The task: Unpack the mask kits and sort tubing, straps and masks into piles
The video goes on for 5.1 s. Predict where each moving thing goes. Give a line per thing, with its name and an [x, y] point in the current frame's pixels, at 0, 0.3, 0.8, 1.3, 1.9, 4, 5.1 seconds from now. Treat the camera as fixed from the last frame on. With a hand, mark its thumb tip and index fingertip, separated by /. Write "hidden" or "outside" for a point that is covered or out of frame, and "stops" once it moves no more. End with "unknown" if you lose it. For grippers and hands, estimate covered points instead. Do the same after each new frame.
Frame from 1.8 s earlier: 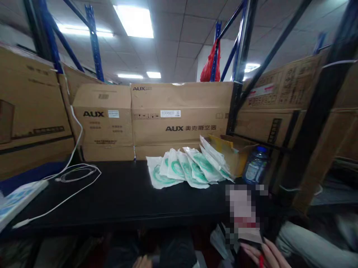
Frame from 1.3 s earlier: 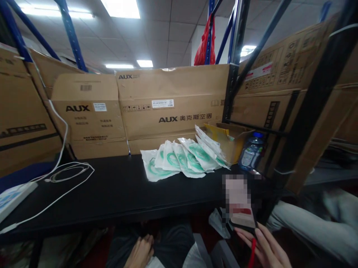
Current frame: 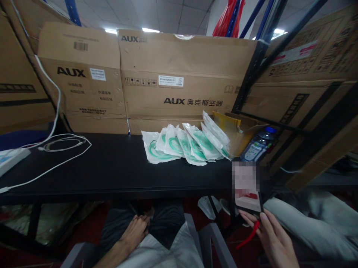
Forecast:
phone with red lanyard: [247, 188] [262, 186] [271, 181] [274, 179] [275, 178] [272, 176] [272, 176]
white mask kit pouch: [156, 147] [156, 147] [156, 147] [156, 147] [156, 147] [156, 147] [132, 158]
left hand: [145, 231]/[150, 225] [145, 231]/[150, 226] [144, 231]/[149, 226] [144, 231]/[149, 226] [144, 231]/[150, 225] [161, 225]/[164, 225] [120, 154]/[119, 149]
right hand: [260, 213]/[257, 205] [278, 207]/[272, 202] [293, 201]/[290, 200] [304, 190]/[300, 193] [302, 188]/[301, 190] [166, 247]/[166, 248] [145, 175]/[142, 178]

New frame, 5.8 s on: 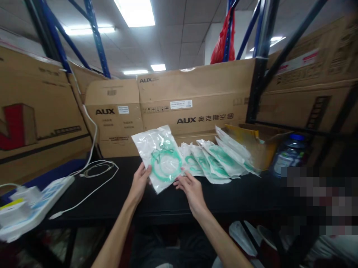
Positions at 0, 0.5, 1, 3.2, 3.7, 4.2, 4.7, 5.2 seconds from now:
white mask kit pouch: [160, 158] [169, 162] [153, 170] [157, 160] stops
coiled green tubing: [166, 165] [170, 170] [177, 201] [197, 197] [172, 193] [164, 200] [146, 216] [148, 215]
green elastic strap: hidden hidden [162, 189] [180, 193] [160, 183] [161, 182] [163, 182] [168, 186]
clear oxygen mask: hidden hidden [168, 180] [179, 177] [167, 173] [170, 177] [162, 179] hidden
left hand: [151, 167]/[150, 161] [158, 164]/[160, 168] [140, 168]/[138, 171] unknown
right hand: [176, 176]/[175, 175] [175, 174]/[178, 178] [185, 184]/[187, 191] [199, 173]/[196, 183] [181, 180]/[186, 193] [178, 184]/[172, 180] [169, 190]/[164, 191] [174, 194]/[167, 188]

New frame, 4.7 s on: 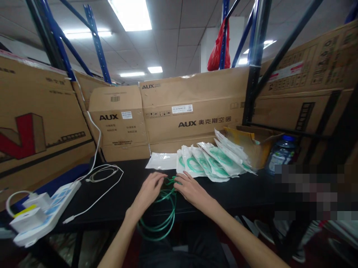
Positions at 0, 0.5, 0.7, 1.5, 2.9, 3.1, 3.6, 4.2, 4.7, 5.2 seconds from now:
coiled green tubing: [158, 214] [159, 213] [160, 211] [167, 190] [168, 189] [165, 187] [144, 183] [133, 165] stops
green elastic strap: [171, 183] [175, 187] [175, 184] [190, 187] [197, 201] [197, 202] [197, 202] [196, 204] [196, 204] [181, 197]
clear oxygen mask: [169, 180] hidden hidden hidden [197, 191] [196, 192] [197, 191] [195, 194] [195, 193] [183, 189]
white charging cable: [105, 173] [105, 173] [105, 173] [105, 173] [105, 173] [105, 173] [105, 173] [105, 173] [97, 175] [97, 177]
left hand: [162, 180]/[168, 180] [167, 172]/[168, 173] [157, 198]/[157, 189] [175, 200]/[176, 199] [177, 203]/[178, 191] [169, 200]/[170, 198] [142, 193]/[145, 189] [129, 174]/[127, 169] [110, 178]/[107, 174] [176, 186]/[178, 179]
right hand: [177, 191]/[172, 191] [182, 194]/[175, 188] [191, 191]/[176, 188] [180, 202]/[176, 199] [196, 184]/[193, 192] [195, 187]/[192, 193] [194, 188]/[191, 194] [193, 187]/[191, 196] [193, 187]/[191, 196] [187, 180]/[180, 181]

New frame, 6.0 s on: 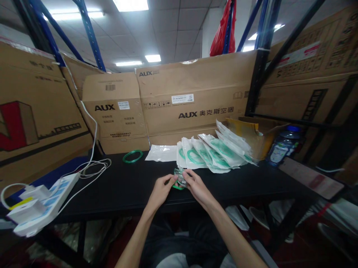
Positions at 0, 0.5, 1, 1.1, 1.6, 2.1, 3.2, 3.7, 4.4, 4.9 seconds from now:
green elastic strap: [178, 186] [179, 185] [174, 181] [176, 181] [179, 187] [180, 185] [177, 183] [174, 189] [134, 213] [109, 185]
clear oxygen mask: [181, 177] [182, 176] [183, 175] [184, 176] [182, 178] [183, 178] [189, 169] [184, 173] [188, 171] [185, 172]
left hand: [178, 177]/[180, 184] [176, 175]/[177, 178] [181, 179]/[179, 180] [181, 179]/[179, 181] [181, 179]/[181, 183] [180, 185]/[175, 196] [179, 173]/[176, 182] [179, 175]/[176, 184] [139, 180]/[131, 196] [112, 179]/[99, 172]
right hand: [183, 173]/[180, 173] [179, 180]/[178, 169] [180, 181]/[180, 167] [180, 181]/[181, 167] [182, 179]/[178, 169] [186, 173]/[179, 176] [189, 171]/[188, 163] [182, 177]/[182, 167] [183, 171]/[189, 164] [180, 175]/[183, 165]

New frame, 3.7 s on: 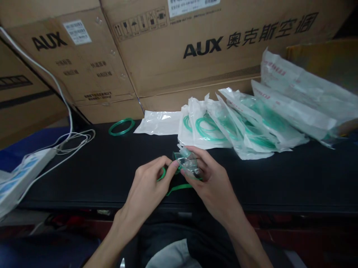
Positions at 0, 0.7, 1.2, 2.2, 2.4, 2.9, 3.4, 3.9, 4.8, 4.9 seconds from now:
green elastic strap: [169, 181] [85, 238] [80, 169] stops
clear oxygen mask: [187, 162] [193, 159] [188, 161] [174, 163] [174, 168] [181, 169] [181, 171] [181, 174] [164, 185] [166, 183]
small metal nose clip: hidden hidden hidden [170, 166] [169, 173] [177, 165] [177, 161] [179, 164] [158, 175] [158, 175]
left hand: [177, 164]/[172, 176] [81, 186]/[70, 216] [74, 164]/[57, 151] [168, 164]/[177, 153] [171, 173]/[178, 157] [172, 165]/[171, 160] [176, 165]/[179, 171] [177, 167]/[180, 173] [168, 186]/[172, 166] [166, 186]/[170, 165]
right hand: [182, 170]/[183, 149] [185, 159]/[196, 143] [179, 167]/[187, 144] [177, 167]/[180, 152] [175, 170]/[183, 156] [184, 167]/[181, 151] [183, 167]/[178, 156] [185, 169]/[176, 162] [172, 184]/[173, 167] [172, 184]/[173, 165]

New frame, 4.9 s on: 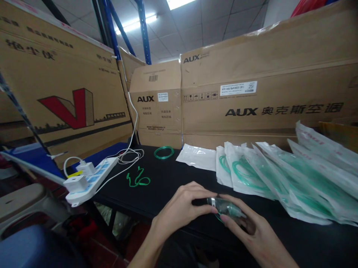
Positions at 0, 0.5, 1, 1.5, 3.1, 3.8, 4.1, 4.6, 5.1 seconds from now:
clear oxygen mask: [228, 209] [232, 210] [230, 210] [221, 208] [174, 168] stops
small metal nose clip: [214, 202] [220, 204] [182, 191] hidden [172, 190] stops
white mask kit pouch: [223, 165] [223, 165] [223, 165] [223, 165] [223, 162] [222, 140] [221, 127] [227, 125] [228, 149]
left hand: [219, 215]/[222, 197] [222, 214]/[228, 202] [184, 195]/[184, 192] [207, 210]/[209, 195] [225, 157]/[222, 157] unknown
right hand: [221, 215]/[218, 198] [227, 207]/[223, 208] [228, 206]/[224, 209] [221, 217]/[216, 200] [244, 207]/[232, 197] [252, 177]/[242, 174] [244, 160]/[236, 159] [252, 151]/[245, 145] [249, 150]/[241, 153]

